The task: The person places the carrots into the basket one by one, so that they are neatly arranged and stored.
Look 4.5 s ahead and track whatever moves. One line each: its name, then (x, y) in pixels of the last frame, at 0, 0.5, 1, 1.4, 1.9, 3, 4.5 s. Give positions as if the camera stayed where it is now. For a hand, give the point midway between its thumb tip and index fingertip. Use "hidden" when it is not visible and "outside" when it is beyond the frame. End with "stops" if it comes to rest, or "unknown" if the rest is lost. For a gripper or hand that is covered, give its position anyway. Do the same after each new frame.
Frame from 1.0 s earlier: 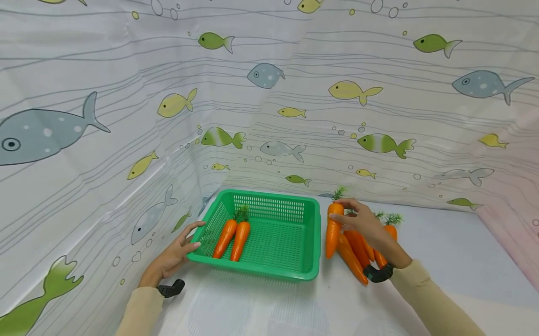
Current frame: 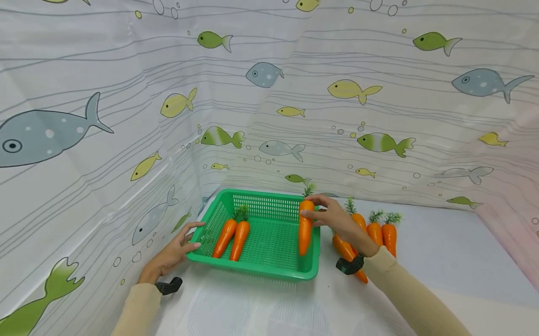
orange carrot with green top: (305, 227) (289, 227) (275, 229) (268, 229) (257, 232) (250, 242) (252, 241)
right hand: (299, 208) (282, 209) (267, 210) (259, 211) (249, 215) (247, 229) (340, 214)

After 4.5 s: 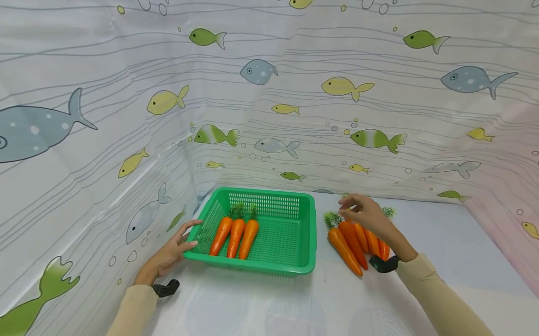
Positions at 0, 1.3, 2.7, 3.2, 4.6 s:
orange carrot with green top: (384, 248) (383, 240) (388, 242) (389, 233) (354, 224)
right hand: (335, 210) (379, 224) (383, 225) (384, 214) (351, 204)

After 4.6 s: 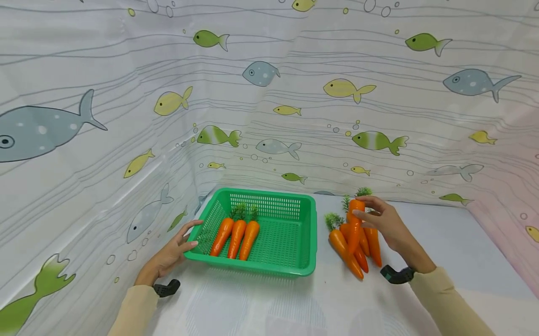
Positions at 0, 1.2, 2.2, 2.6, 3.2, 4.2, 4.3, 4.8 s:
orange carrot with green top: (355, 226) (322, 224) (293, 228) (285, 228) (279, 223) (263, 234) (262, 234) (261, 242)
right hand: (352, 206) (317, 204) (287, 208) (278, 209) (271, 203) (255, 216) (255, 218) (256, 228)

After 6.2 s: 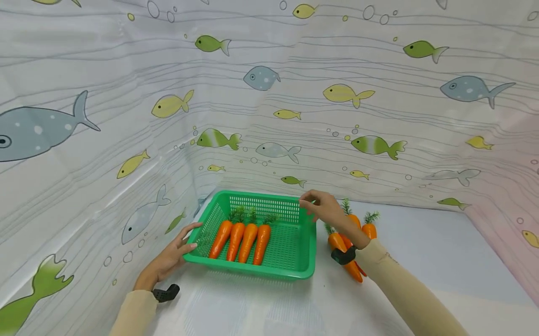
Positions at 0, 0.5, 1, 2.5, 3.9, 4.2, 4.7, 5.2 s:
right hand: (295, 203) (323, 210) (349, 219) (360, 229) (371, 223) (370, 219) (366, 216) (361, 213)

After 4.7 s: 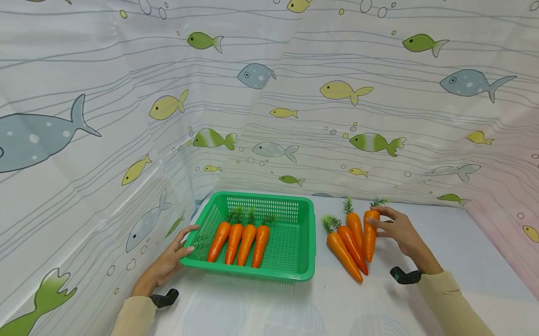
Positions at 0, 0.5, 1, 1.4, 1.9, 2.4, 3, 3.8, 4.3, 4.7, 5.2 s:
orange carrot with green top: (370, 234) (364, 233) (354, 229) (346, 227) (333, 226) (323, 225) (309, 224) (288, 224) (277, 229) (275, 234) (275, 243)
right hand: (366, 215) (360, 212) (351, 208) (341, 207) (328, 205) (318, 203) (303, 203) (282, 206) (271, 210) (268, 217) (266, 226)

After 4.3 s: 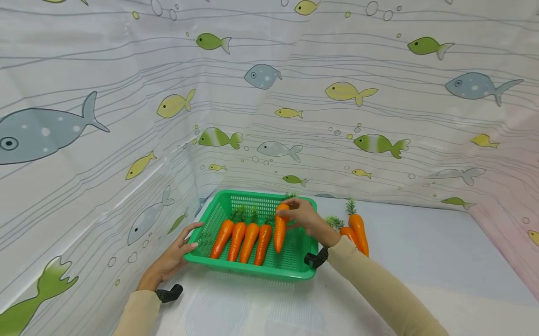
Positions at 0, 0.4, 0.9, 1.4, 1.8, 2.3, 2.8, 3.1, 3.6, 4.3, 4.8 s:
orange carrot with green top: (280, 228) (278, 233) (278, 242) stops
right hand: (274, 209) (271, 216) (269, 225) (271, 231) (270, 232) (273, 220) (307, 206) (329, 210) (352, 216) (348, 220) (347, 220)

